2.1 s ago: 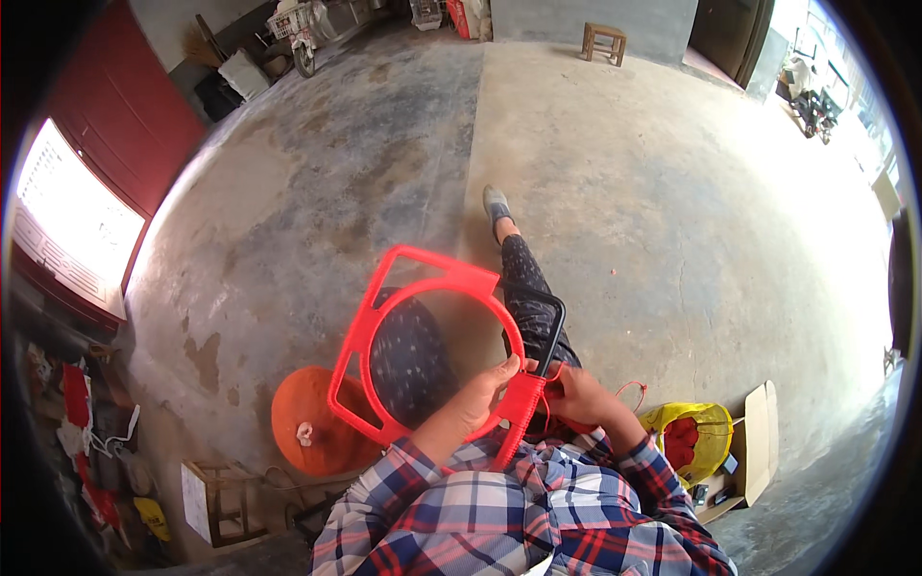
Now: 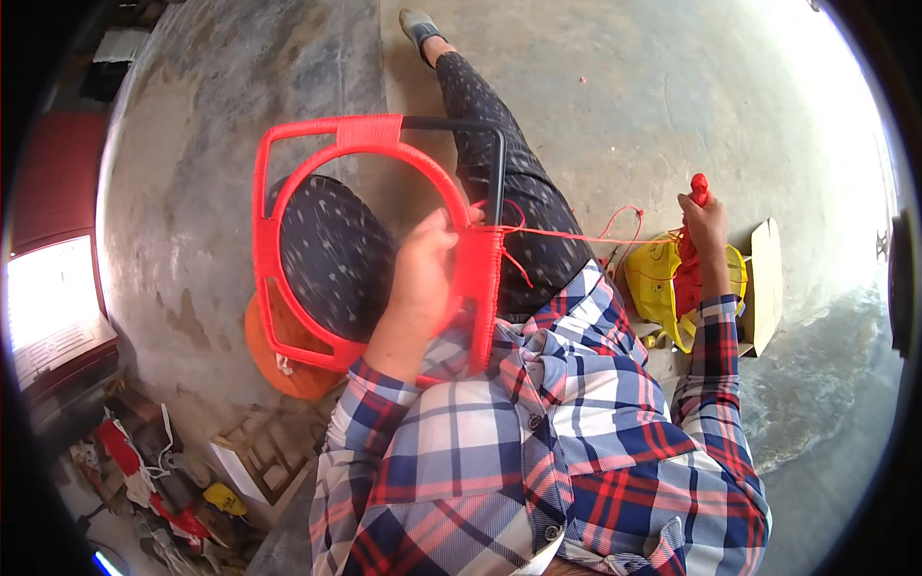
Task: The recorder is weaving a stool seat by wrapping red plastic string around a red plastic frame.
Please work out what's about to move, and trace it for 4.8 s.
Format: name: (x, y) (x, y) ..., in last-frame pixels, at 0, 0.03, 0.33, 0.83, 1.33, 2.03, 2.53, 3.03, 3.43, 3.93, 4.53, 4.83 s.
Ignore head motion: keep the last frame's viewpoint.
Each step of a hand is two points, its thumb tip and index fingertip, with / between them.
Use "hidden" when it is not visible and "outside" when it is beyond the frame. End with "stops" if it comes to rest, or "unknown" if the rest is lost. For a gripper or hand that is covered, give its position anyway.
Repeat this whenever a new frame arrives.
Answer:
bundle of red plastic string: (693, 242) (689, 239) (556, 254) (639, 236) (629, 262) (469, 212) (433, 210) (693, 225) (530, 239) (529, 243) (558, 248) (601, 264)
left hand: (446, 234)/(474, 212) (447, 234)/(475, 212) (456, 236)/(480, 214) (449, 234)/(474, 215) (457, 238)/(477, 225) (441, 229)/(439, 200) (460, 241)/(477, 216) (458, 226)/(468, 209) (455, 224)/(462, 220) (457, 226)/(464, 229) (470, 240)/(472, 227) (474, 245)/(472, 232)
right hand: (676, 197)/(678, 202) (678, 198)/(679, 205) (528, 270)/(528, 258) (669, 202)/(667, 209) (631, 241)/(636, 246) (482, 206)/(479, 171) (516, 236)/(509, 211) (707, 179)/(693, 170) (493, 223)/(504, 211) (494, 225)/(503, 213) (531, 239)/(536, 237) (584, 258)/(580, 239)

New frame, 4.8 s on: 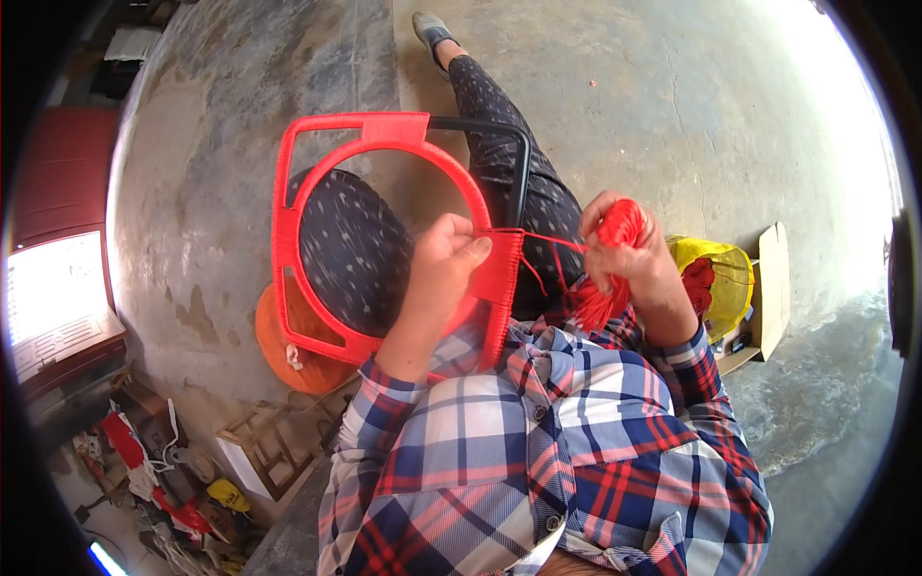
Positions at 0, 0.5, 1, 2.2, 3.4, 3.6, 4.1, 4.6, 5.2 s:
red-wrapped stool seat frame: (393, 240) (390, 240) (392, 236) (370, 235) (398, 239) stops
bundle of red plastic string: (609, 259) (771, 229) (554, 270) (522, 190) (632, 219) (570, 242) (601, 239) (598, 240) (609, 238)
left hand: (486, 241)/(485, 229) (477, 212)/(500, 213) (462, 208)/(503, 206) (499, 238)/(491, 216) (451, 198)/(493, 192) (464, 221)/(496, 205) (475, 231)/(500, 215) stops
right hand: (593, 253)/(589, 235) (801, 202)/(800, 207) (534, 278)/(518, 249) (545, 218)/(537, 186) (629, 201)/(607, 176) (558, 247)/(547, 234) (586, 222)/(593, 227) (584, 221)/(588, 230) (592, 223)/(596, 223)

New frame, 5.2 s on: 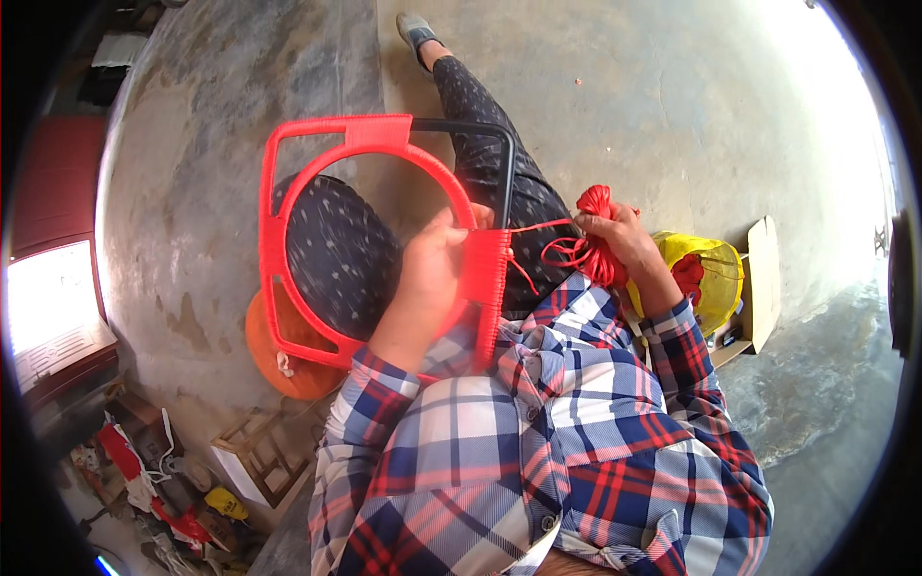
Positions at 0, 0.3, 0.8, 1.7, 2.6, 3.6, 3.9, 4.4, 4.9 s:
bundle of red plastic string: (596, 236) (502, 186) (431, 208) (528, 209) (549, 195) (582, 234) (559, 240) (574, 256) (576, 264)
left hand: (462, 230)/(483, 216) (433, 215)/(432, 188) (466, 244)/(477, 215) (483, 222)/(502, 213) (482, 226)/(500, 197) (467, 228)/(485, 218) (465, 226)/(484, 218) (496, 245)/(495, 222) (465, 234)/(479, 233)
right hand: (578, 221)/(583, 222) (520, 205)/(506, 170) (501, 252)/(498, 227) (534, 263)/(533, 234) (575, 190)/(558, 173) (560, 223)/(561, 207) (529, 227)/(535, 211) (555, 249)/(559, 232) (559, 252)/(564, 237)

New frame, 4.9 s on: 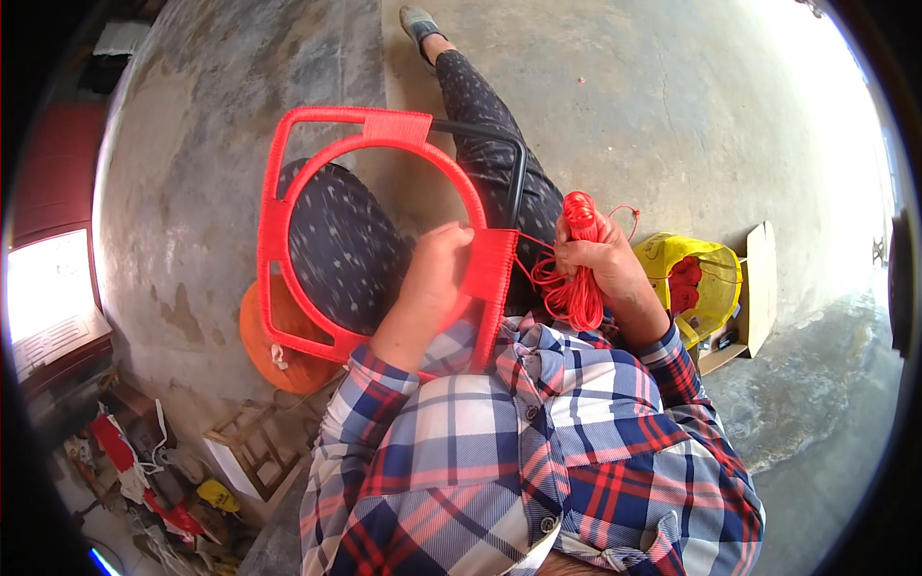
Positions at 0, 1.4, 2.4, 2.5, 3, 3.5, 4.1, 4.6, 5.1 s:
red-wrapped stool seat frame: (388, 240) (387, 236) (387, 234) (388, 236) (387, 236) (376, 236) (381, 229) (378, 226) (362, 229)
bundle of red plastic string: (576, 262) (532, 233) (533, 235) (533, 236) (571, 243) (708, 226) (549, 245) (499, 146) (626, 223)
left hand: (465, 228)/(479, 228) (463, 229)/(466, 227) (463, 227)/(463, 227) (462, 227)/(463, 229) (485, 216)/(502, 221) (506, 211)/(513, 224) (506, 218)/(510, 227) (513, 197)/(521, 197) (478, 195)/(486, 208)
right hand: (560, 249)/(565, 235) (505, 212)/(506, 207) (505, 215)/(506, 210) (505, 217)/(507, 213) (550, 223)/(553, 216) (730, 200)/(730, 201) (517, 233)/(510, 173) (483, 164)/(480, 109) (648, 193)/(638, 179)

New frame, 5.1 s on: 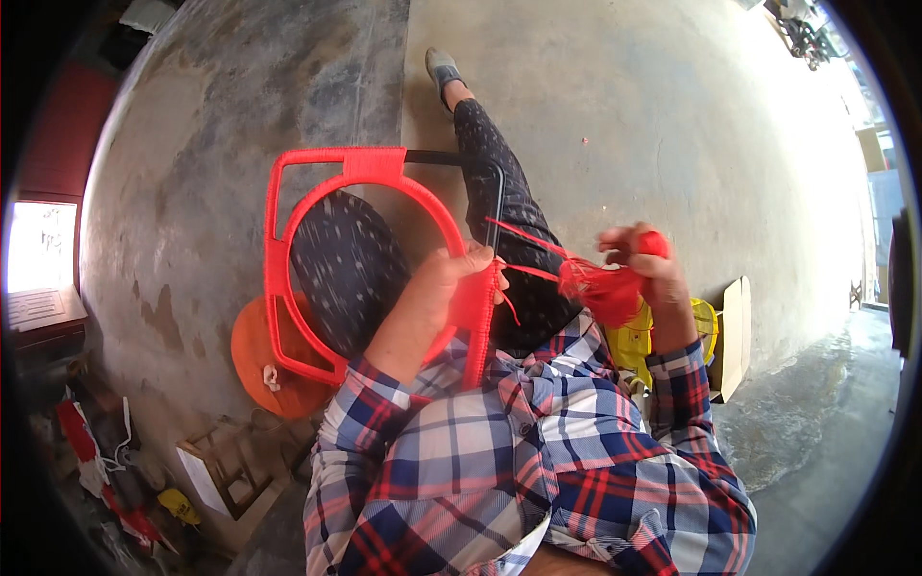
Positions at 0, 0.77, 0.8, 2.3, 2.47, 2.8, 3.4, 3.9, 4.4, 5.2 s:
bundle of red plastic string: (614, 282) (562, 304) (564, 309) (559, 239) (674, 297) (588, 262) (601, 292) (529, 300) (502, 208) (655, 302)
left hand: (489, 250)/(493, 262) (475, 261)/(482, 254) (473, 261)/(480, 253) (469, 244)/(480, 247) (483, 253)/(485, 256) (488, 255)/(486, 262) (479, 250)/(482, 256) (483, 261)/(476, 264) (495, 263)/(496, 262) (468, 254)/(473, 250)
right hand: (636, 257)/(627, 244) (540, 315)/(543, 305) (546, 318)/(551, 310) (583, 244)/(574, 210) (708, 272)/(681, 248) (581, 256)/(577, 227) (602, 297)/(594, 279) (524, 298)/(509, 246) (501, 214)/(497, 181) (676, 279)/(664, 269)

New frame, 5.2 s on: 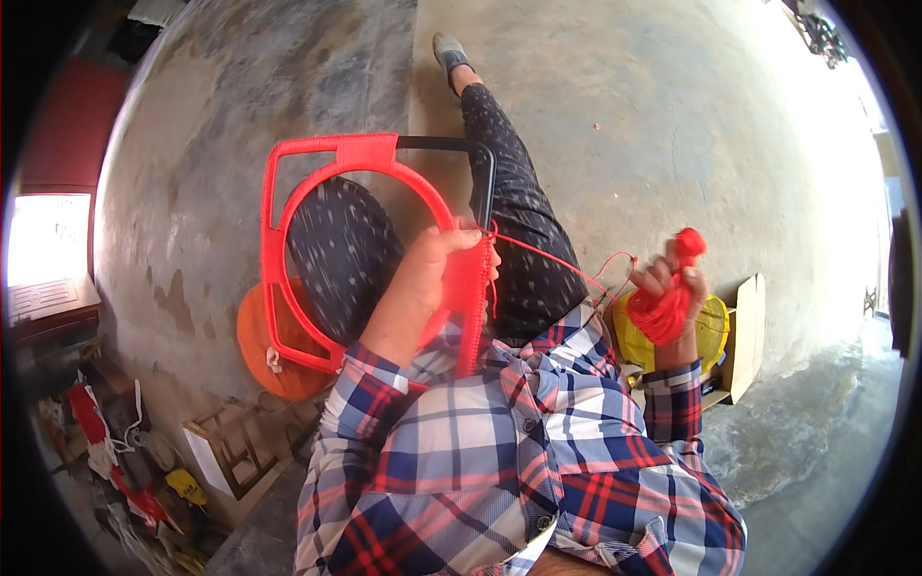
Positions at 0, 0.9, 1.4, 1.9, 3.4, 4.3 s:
bundle of red plastic string: (667, 292) (516, 221) (465, 180) (593, 294) (543, 215) (572, 275)
left hand: (474, 235)/(480, 231) (454, 232)/(437, 180) (450, 205)/(484, 203) (485, 232)/(484, 240) (488, 238)/(492, 250) (478, 234)/(479, 240)
right hand: (690, 270)/(677, 258) (498, 198)/(503, 197) (518, 231)/(519, 196) (645, 275)/(630, 262) (576, 194)/(575, 178) (552, 278)/(551, 270)

